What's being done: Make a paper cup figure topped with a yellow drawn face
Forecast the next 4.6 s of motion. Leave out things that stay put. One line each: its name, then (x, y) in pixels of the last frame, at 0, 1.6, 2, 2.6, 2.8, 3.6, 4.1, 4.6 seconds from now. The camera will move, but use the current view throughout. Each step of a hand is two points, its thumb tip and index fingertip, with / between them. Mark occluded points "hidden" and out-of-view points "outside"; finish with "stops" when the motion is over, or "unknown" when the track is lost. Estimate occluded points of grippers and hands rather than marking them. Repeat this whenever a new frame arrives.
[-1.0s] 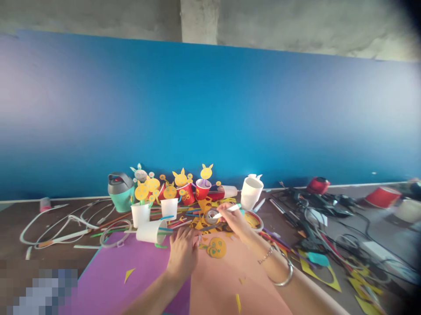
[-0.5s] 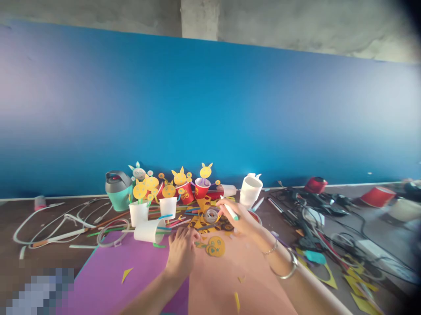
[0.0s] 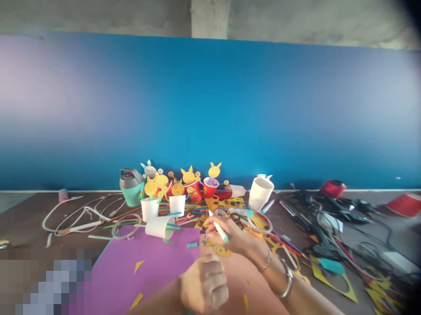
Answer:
white marker with teal end: (219, 227) (222, 210) (219, 222) (218, 218) (206, 216) (220, 232) hidden hidden
coiled translucent glue stick: (261, 222) (261, 222) (261, 222) (261, 222) (261, 222) (252, 221) (237, 215) (219, 209)
left hand: (228, 287)/(220, 297) (203, 228)/(205, 223) (207, 233)/(212, 227) (204, 227)/(207, 221) (196, 224)/(198, 209) (207, 234)/(217, 228) (212, 235)/(221, 227) (210, 232)/(215, 212)
right hand: (212, 234)/(206, 227) (215, 223)/(211, 215) unknown

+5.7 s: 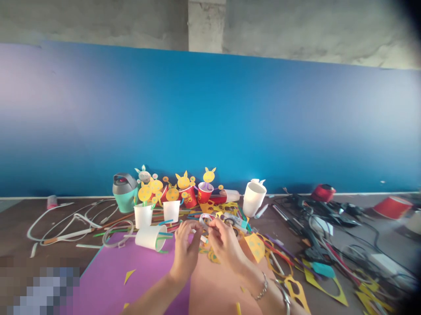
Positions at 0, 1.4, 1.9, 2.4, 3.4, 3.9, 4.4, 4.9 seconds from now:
white paper cup with blue and green straws: (151, 238) (156, 240) (207, 236) (207, 239) (209, 243) (209, 244) (197, 239) (200, 244)
coiled translucent glue stick: (207, 220) (245, 226) hidden hidden (245, 225) (245, 225) (243, 224) hidden
left hand: (200, 228)/(202, 232) (150, 249)/(163, 215) (214, 245)/(209, 222) (214, 252)/(209, 226) (217, 256)/(210, 231) (219, 261)/(210, 230) (202, 239)/(198, 220) (207, 248)/(199, 223)
right hand: (212, 232)/(209, 234) (217, 219)/(218, 223) (221, 212)/(221, 216) (215, 222)/(218, 227) (211, 224)/(212, 221) (210, 222)/(209, 226) (239, 211)/(234, 212) (238, 225)/(235, 219)

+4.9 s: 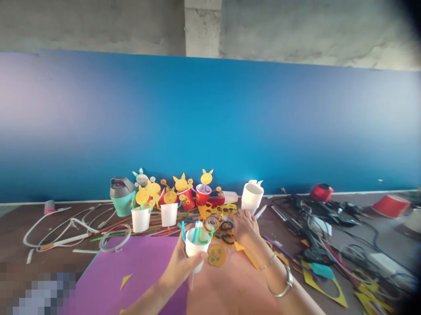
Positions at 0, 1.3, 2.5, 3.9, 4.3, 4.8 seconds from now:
white and teal lighter: hidden (205, 228) (229, 211) (237, 211) stops
left hand: (204, 250)/(196, 226) (205, 247)/(197, 227) (207, 252)/(197, 228) (195, 249)/(203, 232) (196, 251)/(203, 232) (204, 254)/(201, 231)
right hand: (236, 226)/(233, 220) (212, 233)/(203, 227) (229, 215)/(228, 214) (206, 234)/(206, 243) (208, 235)/(209, 243) (211, 235)/(211, 240)

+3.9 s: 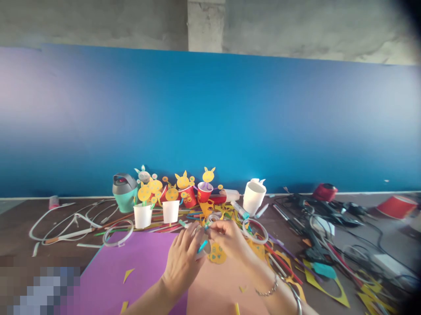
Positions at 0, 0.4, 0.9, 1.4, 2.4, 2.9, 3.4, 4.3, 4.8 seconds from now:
white paper cup with blue and green straws: (201, 247) (201, 248) (202, 247) (196, 242) (200, 254) (201, 256) (202, 258) stops
round yellow drawn face cutout: (218, 254) (218, 254) (218, 254) (218, 254) (214, 219) (209, 223) (210, 225) stops
left hand: (197, 246)/(204, 230) (197, 248)/(205, 229) (205, 251)/(202, 228) (204, 245)/(196, 223) (204, 250)/(202, 227) (207, 253)/(206, 229) (208, 255)/(208, 232) (207, 256)/(207, 227) (207, 256)/(207, 228)
right hand: (207, 231)/(207, 240) (209, 232)/(210, 240) (213, 232)/(213, 237) (230, 223)/(227, 224) (220, 211)/(216, 210) (212, 217)/(211, 218) (214, 217)/(209, 215) (213, 219)/(206, 218) (209, 229)/(207, 214)

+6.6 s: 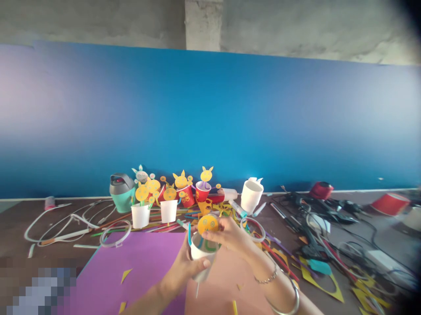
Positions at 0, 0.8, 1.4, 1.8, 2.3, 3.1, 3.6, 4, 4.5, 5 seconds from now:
white paper cup with blue and green straws: (204, 258) (205, 259) (204, 258) (187, 241) (188, 256) (198, 257) stops
round yellow drawn face cutout: (209, 226) (209, 226) (206, 224) (188, 213) (190, 224) (193, 230) stops
white and teal lighter: (237, 208) (237, 208) (237, 208) (237, 208) (237, 208) (237, 208) (236, 207) (235, 206) (233, 205) (208, 218)
small yellow paper cutout: hidden hidden hidden (200, 249) (200, 240) (201, 223) (201, 217) (201, 218) (196, 214) (194, 211)
left hand: (207, 260)/(202, 223) (210, 263)/(205, 226) (207, 257)/(205, 226) (185, 223)/(191, 223) (183, 222)/(196, 224) (195, 228)/(192, 221) (206, 219)/(202, 222) (205, 221)/(204, 223) (199, 215)/(198, 217) (195, 214)/(193, 212)
right hand: (203, 234)/(203, 231) (205, 236)/(203, 231) (213, 214)/(207, 220) (217, 239)/(214, 244) (205, 251)/(202, 250) (206, 229)/(206, 225) (235, 213)/(229, 214) (239, 215)/(235, 208) (241, 214)/(237, 204) (209, 222)/(204, 217)

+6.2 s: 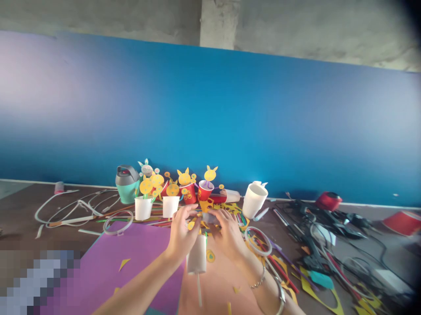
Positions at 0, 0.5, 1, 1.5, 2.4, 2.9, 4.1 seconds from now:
small yellow paper cutout: (199, 213) (200, 214) (200, 216) (204, 220) (199, 214) (200, 216) (201, 218)
left hand: (198, 218)/(197, 207) (198, 216)/(200, 214) (200, 219)/(201, 215) (205, 224)/(204, 216) (199, 218)/(195, 210) (200, 221)/(199, 214) (200, 220)/(198, 219)

